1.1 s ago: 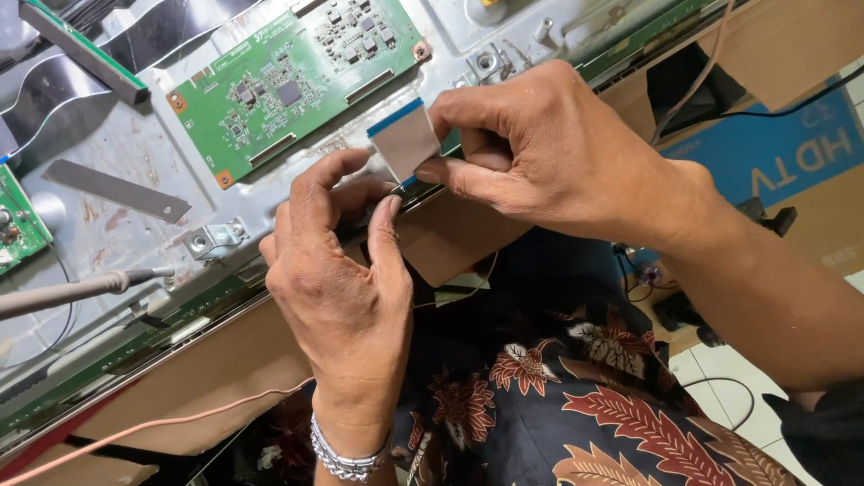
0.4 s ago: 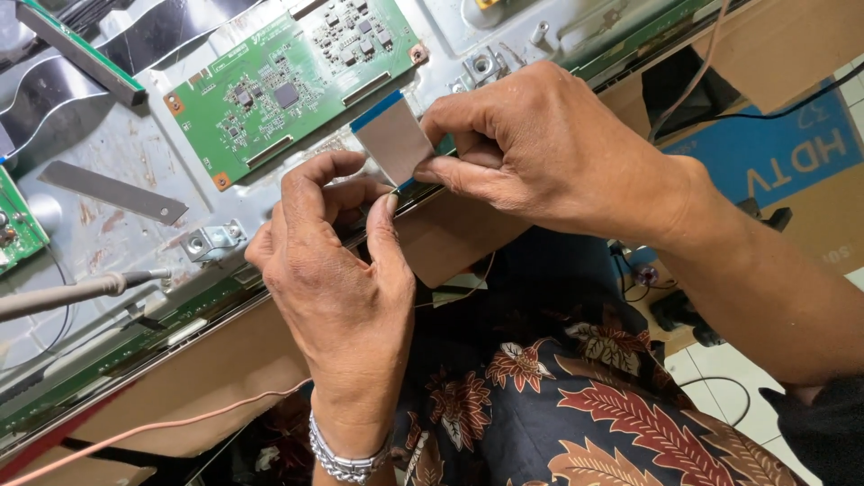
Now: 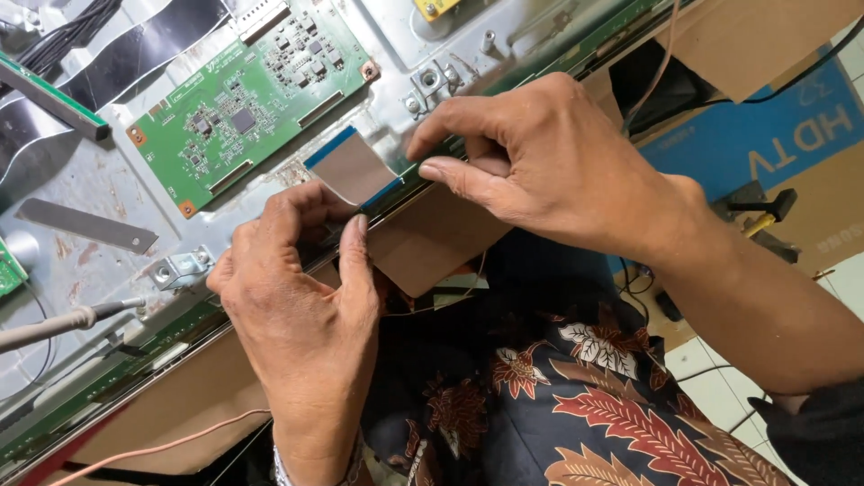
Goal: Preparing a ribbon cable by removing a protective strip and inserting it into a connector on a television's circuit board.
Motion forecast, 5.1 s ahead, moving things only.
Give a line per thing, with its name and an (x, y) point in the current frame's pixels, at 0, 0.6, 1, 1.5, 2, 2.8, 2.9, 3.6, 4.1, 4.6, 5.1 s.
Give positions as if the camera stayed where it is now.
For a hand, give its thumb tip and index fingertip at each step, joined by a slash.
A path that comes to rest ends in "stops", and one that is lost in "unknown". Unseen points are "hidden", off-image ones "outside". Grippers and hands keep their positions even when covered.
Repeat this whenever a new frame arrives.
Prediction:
left hand: (358, 225)/(338, 205) (377, 194)/(358, 217) (376, 196)/(353, 242) (333, 230)/(323, 188) (349, 225)/(315, 178) (361, 208)/(347, 205) (357, 205)/(347, 210) (370, 200)/(357, 215) (356, 213)/(341, 202) (375, 192)/(351, 229) (373, 199)/(358, 224)
right hand: (423, 176)/(416, 154) (421, 167)/(423, 157) (418, 165)/(423, 169) (418, 164)/(423, 168) (388, 191)/(379, 171) (379, 179)/(421, 186) (386, 176)/(379, 172) (413, 173)/(411, 172) (416, 174)/(417, 173) (414, 174)/(415, 172) (411, 176)/(416, 179)

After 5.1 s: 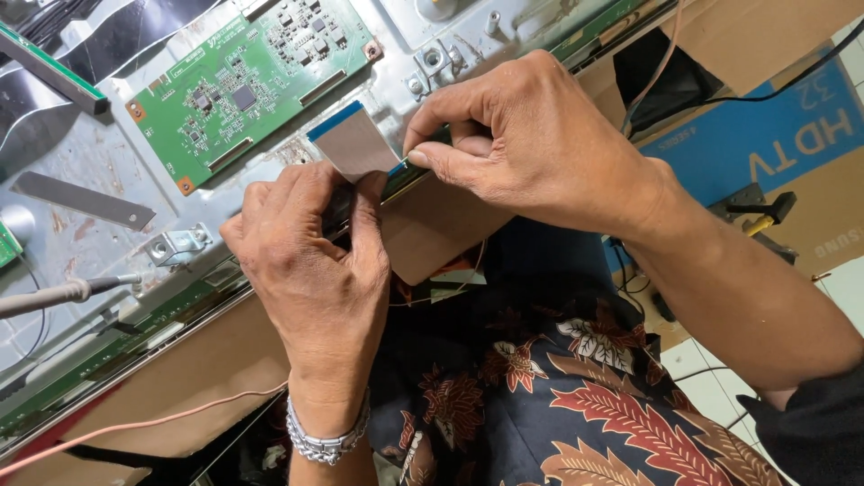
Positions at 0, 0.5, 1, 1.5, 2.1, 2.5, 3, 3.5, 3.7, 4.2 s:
white ribbon cable with blue ends: (354, 144) (354, 146) (352, 143) (356, 148) (349, 135) (345, 133) (355, 141) (353, 143) (346, 138) (324, 113)
left hand: (372, 179)/(357, 204) (393, 186)/(347, 198) (378, 191)/(340, 165) (366, 187)/(320, 159) (362, 193)/(296, 136) (362, 206)/(289, 142) (358, 208)/(282, 138) (353, 196)/(278, 136) (343, 190)/(288, 141) (294, 129)/(251, 86)
right hand: (411, 156)/(416, 160) (409, 153)/(411, 158) (409, 157)/(411, 162) (399, 159)/(414, 176) (388, 176)/(399, 178) (379, 165)/(389, 152) (385, 184)/(366, 179) (379, 168)/(364, 179) (390, 155)/(386, 139) (355, 136)/(366, 84)

